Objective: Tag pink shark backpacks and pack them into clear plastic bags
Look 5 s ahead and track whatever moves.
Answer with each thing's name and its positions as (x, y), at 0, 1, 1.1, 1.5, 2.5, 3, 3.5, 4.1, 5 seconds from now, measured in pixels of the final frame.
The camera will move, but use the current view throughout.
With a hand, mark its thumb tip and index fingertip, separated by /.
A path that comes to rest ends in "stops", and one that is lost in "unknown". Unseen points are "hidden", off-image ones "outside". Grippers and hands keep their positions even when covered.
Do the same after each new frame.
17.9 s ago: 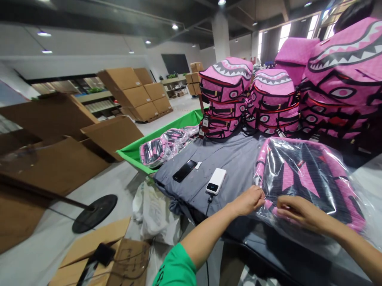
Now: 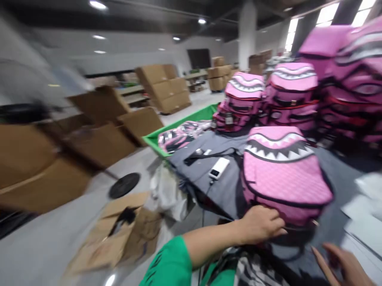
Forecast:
pink shark backpack: (282, 175) (277, 171) (279, 172) (280, 172) (280, 172) (280, 172) (280, 172) (281, 173) (289, 161)
white tissue paper sheet: hidden outside outside outside (270, 226) (291, 249) (299, 230) (285, 231) (293, 194)
left hand: (294, 238)/(281, 231) (279, 234)/(277, 233) (299, 261)/(307, 259) unknown
right hand: (317, 252)/(313, 233) (378, 262)/(380, 275) outside outside/(361, 280) (289, 225)/(289, 227) (318, 243)/(323, 256) (319, 232)/(322, 230) (305, 236)/(299, 233) (317, 191)/(320, 196)

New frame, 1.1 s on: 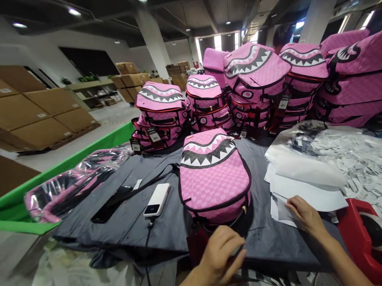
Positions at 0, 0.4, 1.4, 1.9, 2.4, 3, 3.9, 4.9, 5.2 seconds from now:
pink shark backpack: (214, 175) (214, 175) (214, 175) (214, 175) (214, 175) (216, 174) (213, 164) (221, 169) (223, 170)
white tissue paper sheet: (292, 210) (286, 224) (217, 235) (240, 239) (240, 218) (233, 226) (220, 196) (232, 211) (234, 214)
right hand: (286, 203)/(288, 208) (282, 227)/(279, 224) (229, 223)/(232, 222) (252, 220)/(259, 225) (251, 210)/(251, 208) (246, 219)/(242, 220) (234, 184)/(237, 187) unknown

